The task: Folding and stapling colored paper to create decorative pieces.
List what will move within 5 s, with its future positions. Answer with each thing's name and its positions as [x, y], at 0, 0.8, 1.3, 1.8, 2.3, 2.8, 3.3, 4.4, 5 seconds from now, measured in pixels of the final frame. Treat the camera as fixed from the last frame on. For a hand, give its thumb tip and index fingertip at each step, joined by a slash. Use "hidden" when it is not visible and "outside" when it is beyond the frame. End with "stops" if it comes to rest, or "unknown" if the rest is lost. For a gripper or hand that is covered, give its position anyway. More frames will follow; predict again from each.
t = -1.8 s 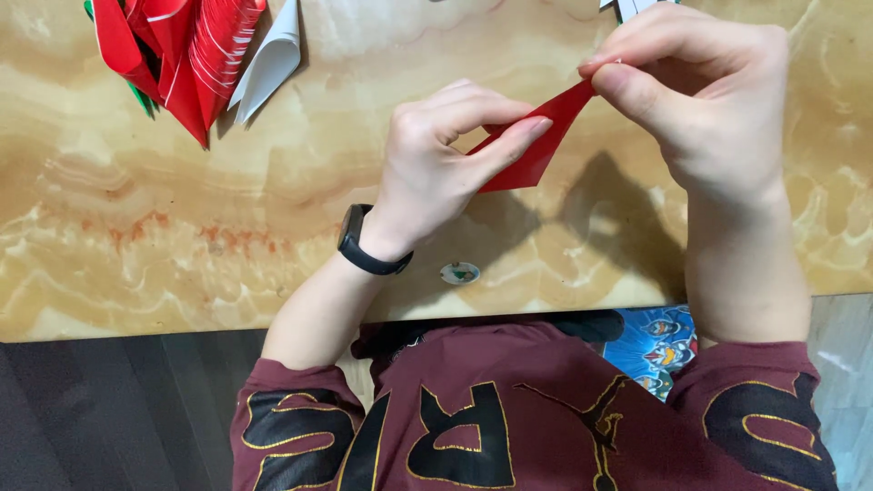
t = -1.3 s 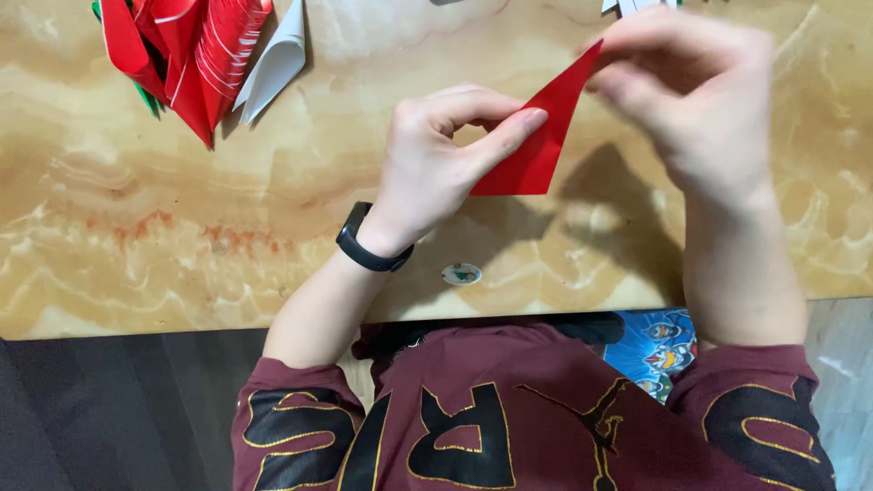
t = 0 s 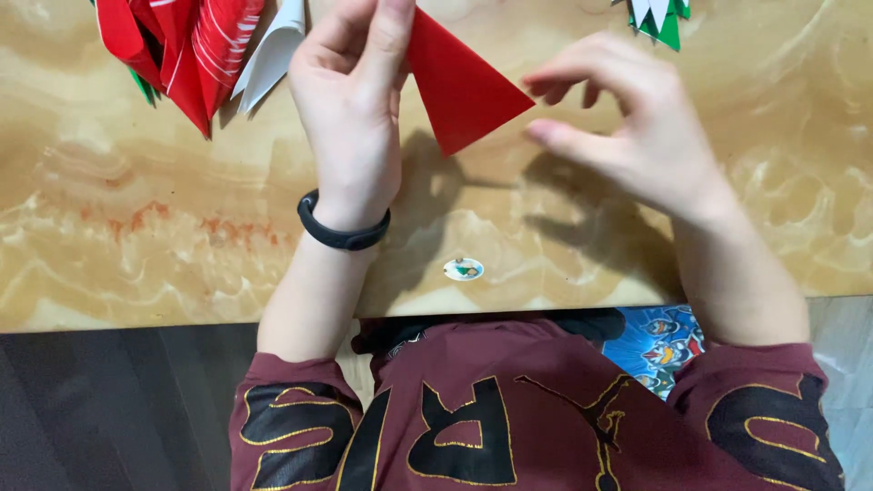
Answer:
red folded paper: [461, 87] [522, 56] [554, 88] [535, 95] [507, 92] [502, 86] [533, 153] [535, 156] [541, 149]
left hand: [391, 10]/outside [501, 82]/[512, 85] [524, 126]/[526, 130] [543, 122]/[543, 88] [525, 108]/[516, 107] [493, 70]/[470, 27] [519, 206]/[528, 176] [505, 169]/[508, 151] [518, 163]/[509, 151]
right hand: [540, 119]/[538, 87] [578, 51]/[573, 41] [583, 1]/outside [560, 43]/[555, 35] [533, 75]/[535, 69] [550, 113]/[558, 108] [541, 195]/[540, 185] [562, 145]/[564, 133] [555, 176]/[550, 140]

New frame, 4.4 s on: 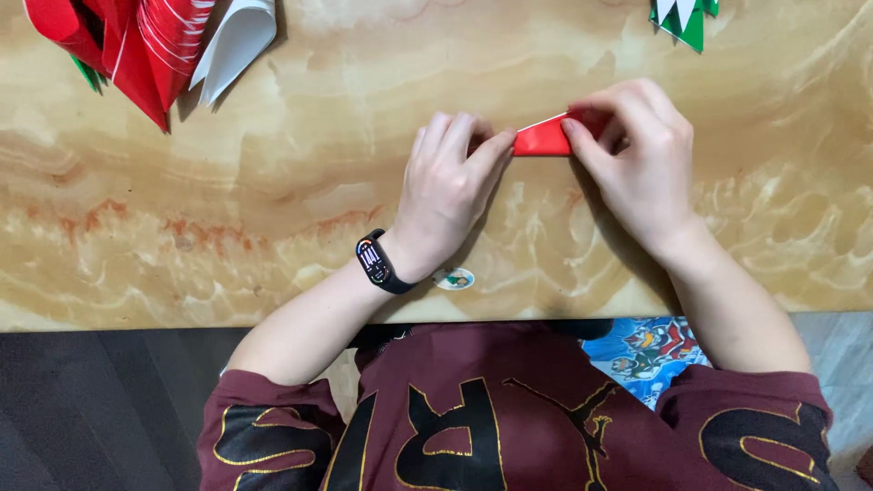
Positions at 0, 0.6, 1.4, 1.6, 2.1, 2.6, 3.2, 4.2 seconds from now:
left hand: [510, 153]/[514, 132] [524, 146]/[516, 131] [523, 144]/[516, 133] [521, 144]/[515, 133] [522, 182]/[528, 138] [503, 197]/[508, 140] [473, 160]/[469, 154] [525, 233]/[499, 154]
right hand: [573, 126]/[576, 112] [562, 160]/[561, 120] [568, 161]/[569, 119] [567, 163]/[568, 119] [563, 160]/[564, 117] [544, 189]/[531, 138] [546, 193]/[532, 144] [546, 197]/[530, 147]

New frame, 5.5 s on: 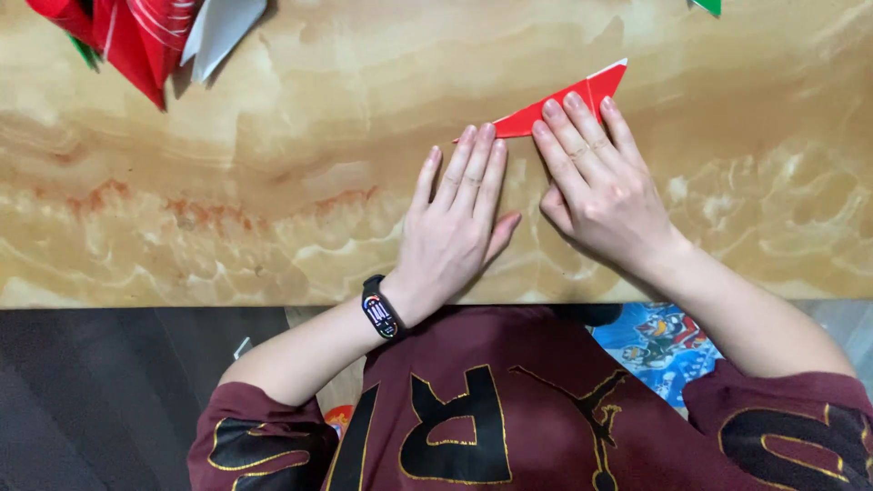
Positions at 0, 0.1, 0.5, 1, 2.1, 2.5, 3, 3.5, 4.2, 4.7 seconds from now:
red folded paper: [552, 108] [550, 110] [551, 106] [548, 107] [530, 103] outside [573, 47] [537, 87] stops
left hand: [516, 215]/[498, 141] [515, 215]/[488, 136] [533, 222]/[522, 145] [529, 201]/[503, 121] [473, 182]/[448, 120] [576, 33]/outside [552, 56]/outside [545, 138]/[556, 116] [540, 126]/[535, 123] [533, 124]/[519, 122]
right hand: [551, 180]/[539, 123] [553, 179]/[539, 122] [550, 180]/[540, 123] [568, 168]/[563, 116] [572, 100]/[573, 88] [627, 39]/outside [619, 95]/[596, 46] [564, 124]/[571, 110] [582, 136]/[566, 110] [578, 145]/[559, 114]

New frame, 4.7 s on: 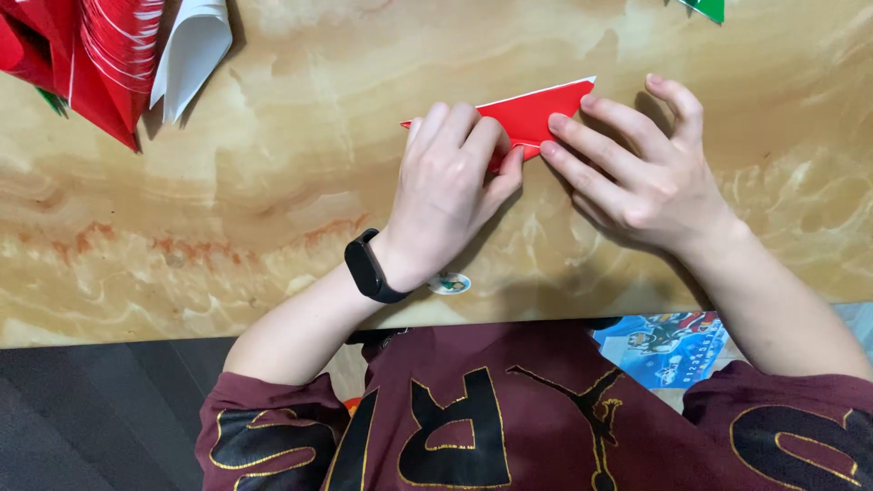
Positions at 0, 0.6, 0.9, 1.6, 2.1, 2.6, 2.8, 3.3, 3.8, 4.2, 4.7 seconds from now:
red folded paper: [524, 115] [525, 115] [524, 114] [510, 118] [512, 111] [556, 79] outside outside outside outside outside
left hand: [516, 152]/[501, 152] [507, 150]/[495, 151] [508, 149]/[497, 151] [507, 205]/[518, 142] [503, 221]/[521, 161] [526, 89]/[530, 69] outside outside unknown
right hand: [566, 167]/[544, 137] [561, 158]/[543, 133] [560, 156]/[543, 132] [556, 158]/[545, 135] [565, 145]/[554, 132] [631, 101]/[664, 12] outside outside outside outside outside

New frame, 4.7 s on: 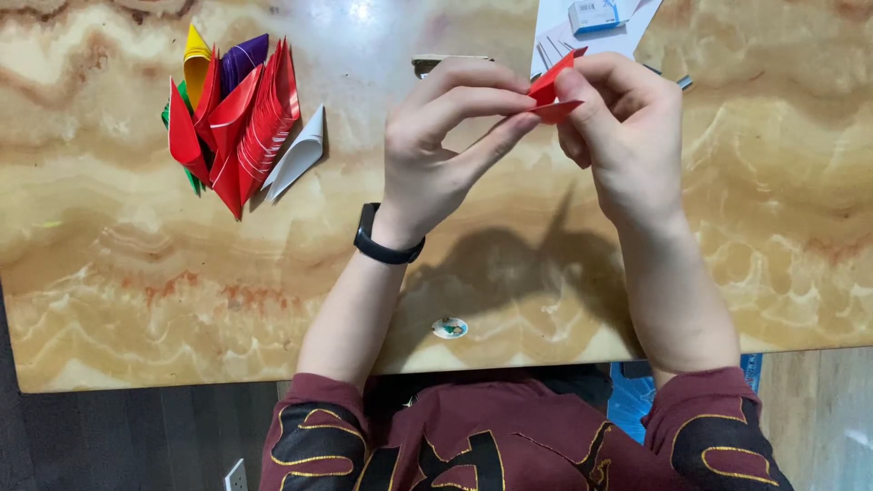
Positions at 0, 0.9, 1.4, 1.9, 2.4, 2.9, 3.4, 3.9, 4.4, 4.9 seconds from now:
red folded paper: [554, 90] [629, 65] [636, 66] [637, 68] [634, 64] [598, 54] [458, 32] [476, 37] [561, 42] [574, 68]
cream stapler: [436, 64] [436, 64] [436, 64] [436, 64] [436, 64] [436, 64] [448, 86] [524, 88] [525, 98] [539, 107]
left hand: [531, 119]/[525, 101] [533, 119]/[540, 90] [549, 127]/[556, 100] [552, 126]/[555, 101] [555, 125]/[557, 95] [516, 97]/[518, 77] [414, 44]/[413, 20] [428, 51]/[425, 28] [477, 81]/[475, 59] [507, 127]/[490, 72]
right hand: [573, 84]/[557, 86] [594, 106]/[574, 100] [581, 106]/[576, 110] [591, 105]/[573, 119] [593, 98]/[582, 111] [575, 98]/[557, 82] [459, 105]/[455, 58] [537, 124]/[539, 49] [538, 136]/[538, 52] [541, 134]/[561, 59]

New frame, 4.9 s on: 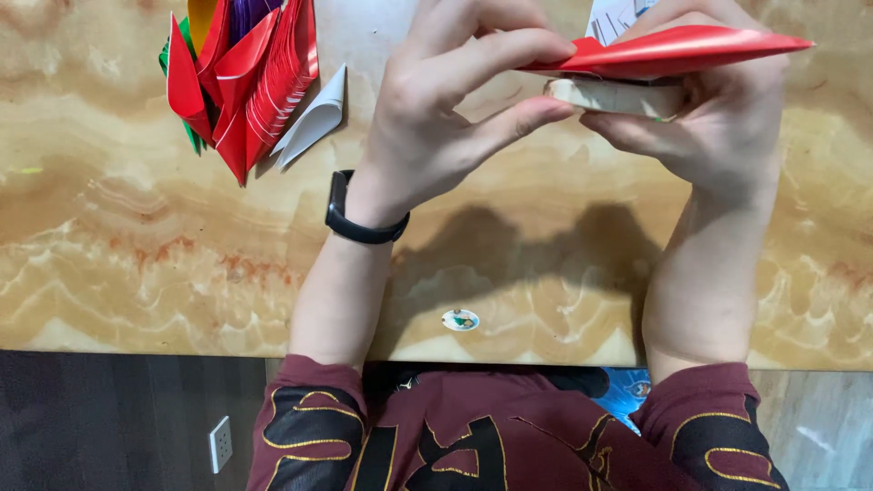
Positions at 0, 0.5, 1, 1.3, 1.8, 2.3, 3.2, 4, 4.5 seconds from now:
red folded paper: [663, 52] [528, 10] [569, 24] [608, 36] [551, 59] [567, 70] [618, 92] [586, 63] [537, 62]
cream stapler: [617, 93] [613, 59] [526, 129] stops
left hand: [568, 112]/[564, 46] [516, 37]/outside [518, 53]/[530, 7] [550, 81]/[584, 9] [543, 82]/[523, 77] [541, 86]/[532, 72] [569, 67]/[550, 82] [547, 91]/[527, 82] [575, 110]/[555, 33]
right hand: [586, 124]/[624, 42] [598, 126]/[611, 29] [585, 132]/[594, 74] [554, 124]/[562, 67] [478, 185]/[524, 149] [516, 180]/[527, 149] [581, 189]/[568, 150] [558, 204]/[530, 117] [578, 107]/[575, 90]

